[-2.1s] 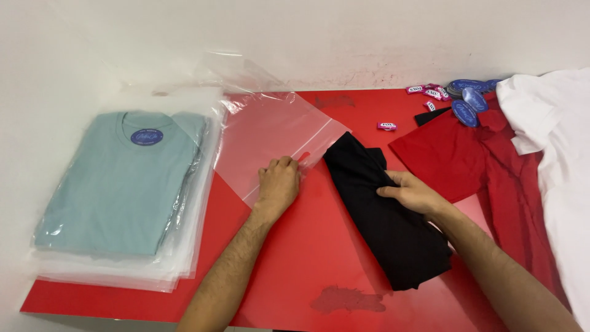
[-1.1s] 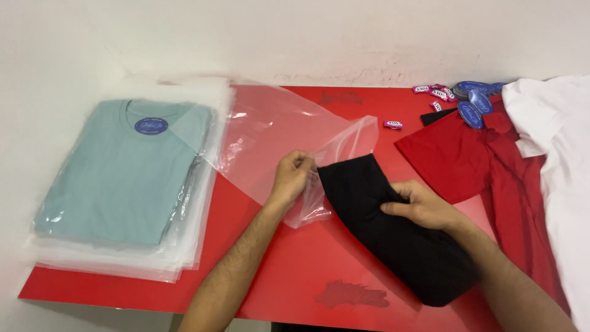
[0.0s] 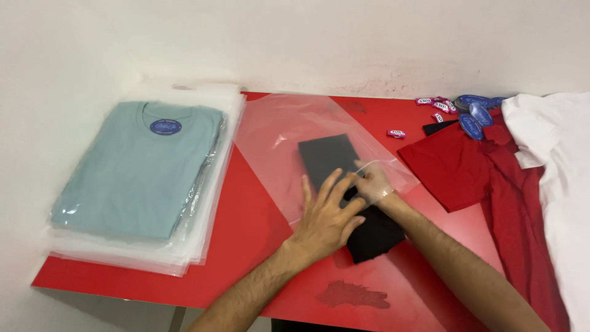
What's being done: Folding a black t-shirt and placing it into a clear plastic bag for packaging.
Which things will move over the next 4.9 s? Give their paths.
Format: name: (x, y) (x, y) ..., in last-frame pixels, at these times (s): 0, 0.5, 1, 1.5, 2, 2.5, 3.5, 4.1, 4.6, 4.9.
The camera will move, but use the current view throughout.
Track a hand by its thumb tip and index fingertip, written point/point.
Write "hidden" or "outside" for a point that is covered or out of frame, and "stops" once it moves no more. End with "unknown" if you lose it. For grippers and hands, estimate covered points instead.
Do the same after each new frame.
folded black t-shirt: (350, 196) (351, 183) (344, 166) (333, 152) (319, 167) (315, 167) (312, 171) (311, 172) (308, 158) (310, 160)
clear plastic zip bag: (318, 157) (327, 155) (344, 169) (343, 183) (341, 183) (339, 186) (337, 190) stops
left hand: (360, 219)/(357, 204) (308, 220)/(298, 182) (317, 254)/(342, 226) (346, 280)/(326, 223) (291, 210)/(279, 189) (259, 181)/(244, 164) (257, 164)/(251, 159) (293, 188)/(288, 169) (294, 186)/(291, 168) (300, 190)/(293, 173)
right hand: (347, 181)/(349, 176) (354, 162)/(350, 160) (345, 154)/(339, 155) (323, 137)/(318, 138) (274, 156)/(283, 166) (256, 167)/(265, 150) (283, 222)/(278, 204) (298, 249)/(289, 219) (299, 226)/(291, 202) (322, 189)/(331, 165)

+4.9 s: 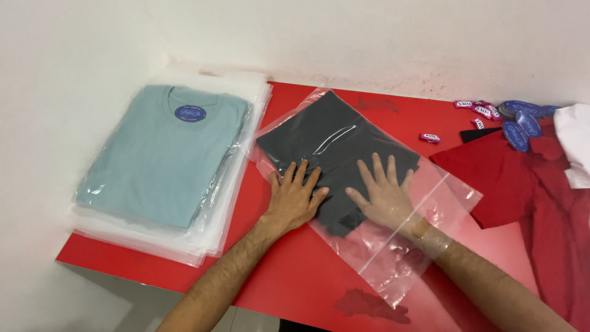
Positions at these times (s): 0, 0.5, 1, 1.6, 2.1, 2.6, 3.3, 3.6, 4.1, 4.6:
folded black t-shirt: (337, 159) (332, 195) (318, 187) (320, 186) (315, 187) (315, 205) (309, 202) (314, 197) stops
clear plastic zip bag: (361, 190) (365, 209) (357, 205) (356, 204) (354, 203) (350, 212) (344, 204) (349, 201) stops
left hand: (326, 190)/(318, 171) (322, 182)/(312, 162) (316, 177)/(305, 160) (315, 180)/(305, 161) (314, 180)/(304, 161) (318, 205)/(297, 183) (353, 199)/(342, 171) (381, 210)/(375, 177) (389, 210)/(387, 196) (388, 209)/(386, 197)
right hand: (348, 190)/(359, 165) (360, 220)/(354, 191) (340, 212)/(339, 184) (343, 211)/(344, 183) (346, 179)/(359, 156) (381, 219)/(380, 187) (484, 144)/(486, 136) (511, 138)/(529, 128) (514, 138)/(535, 125) (535, 131)/(536, 129)

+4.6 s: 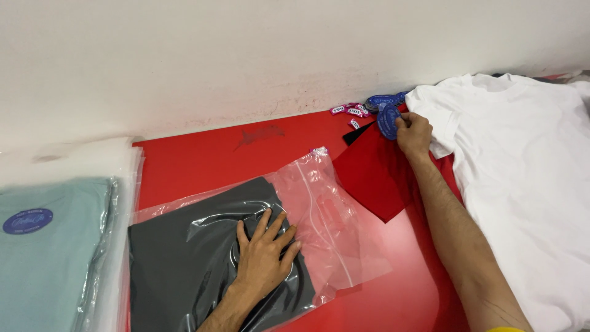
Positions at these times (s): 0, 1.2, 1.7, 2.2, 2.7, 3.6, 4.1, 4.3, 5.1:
folded black t-shirt: (216, 262) (204, 281) (213, 273) (213, 270) (215, 271) (221, 269) (223, 266) stops
clear plastic zip bag: (256, 247) (248, 264) (256, 255) stops
blue oval brand tag: (390, 122) (252, 256) (247, 255) (247, 250) (270, 246) stops
left hand: (298, 244)/(295, 230) (242, 228)/(242, 206) (220, 236)/(226, 220) (228, 237)/(229, 221) (277, 262)/(265, 231) (311, 194)/(306, 175) (311, 190)/(308, 173) (311, 189)/(308, 171) (316, 190)/(307, 170)
right hand: (398, 119)/(399, 117) (277, 249)/(267, 246) (266, 246)/(261, 239) (268, 248)/(265, 238) (329, 201)/(322, 200) (317, 214)/(314, 196) (319, 214)/(315, 196) (318, 214)/(315, 196) (338, 262)/(330, 234)

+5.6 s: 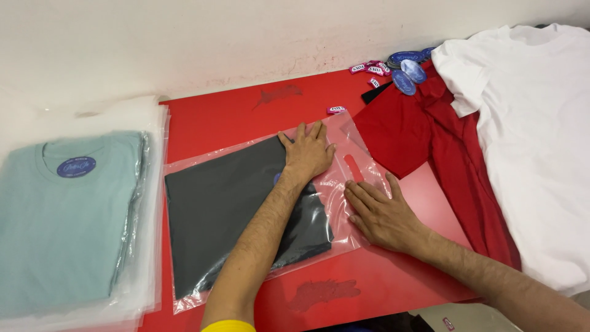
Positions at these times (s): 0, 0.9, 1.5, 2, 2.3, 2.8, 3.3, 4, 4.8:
left hand: (332, 148)/(323, 128) (356, 197)/(338, 155) (360, 195)/(338, 153) (362, 198)/(338, 159) (358, 190)/(340, 159) (356, 184)/(341, 158) (354, 177)/(334, 146) (341, 160)/(336, 142) (344, 150)/(327, 126)
right hand: (351, 216)/(346, 189) (374, 255)/(370, 232) (372, 249)/(373, 234) (369, 232)/(369, 219) (367, 229)/(366, 218) (364, 223)/(360, 207) (365, 230)/(355, 196) (365, 232)/(345, 185) (369, 230)/(343, 172)

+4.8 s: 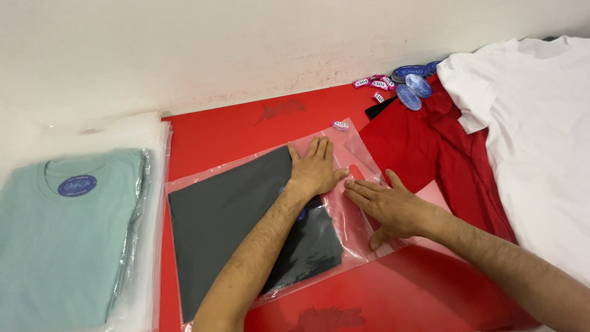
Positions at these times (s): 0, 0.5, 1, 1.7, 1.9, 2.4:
folded black t-shirt: (251, 229) (252, 229) (251, 228) (251, 235) (268, 240) (274, 247)
clear plastic zip bag: (284, 218) (285, 219) (286, 220) (288, 225) (295, 228) (292, 233)
blue oval brand tag: (294, 205) (294, 205) (294, 205) (294, 205) (301, 217) (291, 228)
left hand: (348, 169)/(330, 144) (351, 173)/(332, 140) (354, 174)/(331, 137) (333, 161)/(322, 133) (266, 169)/(255, 151) (226, 210)/(214, 204)
right hand: (375, 253)/(347, 192) (371, 257)/(350, 201) (377, 260)/(362, 231) (386, 279)/(376, 248) (391, 251)/(389, 236) (380, 217)/(396, 207)

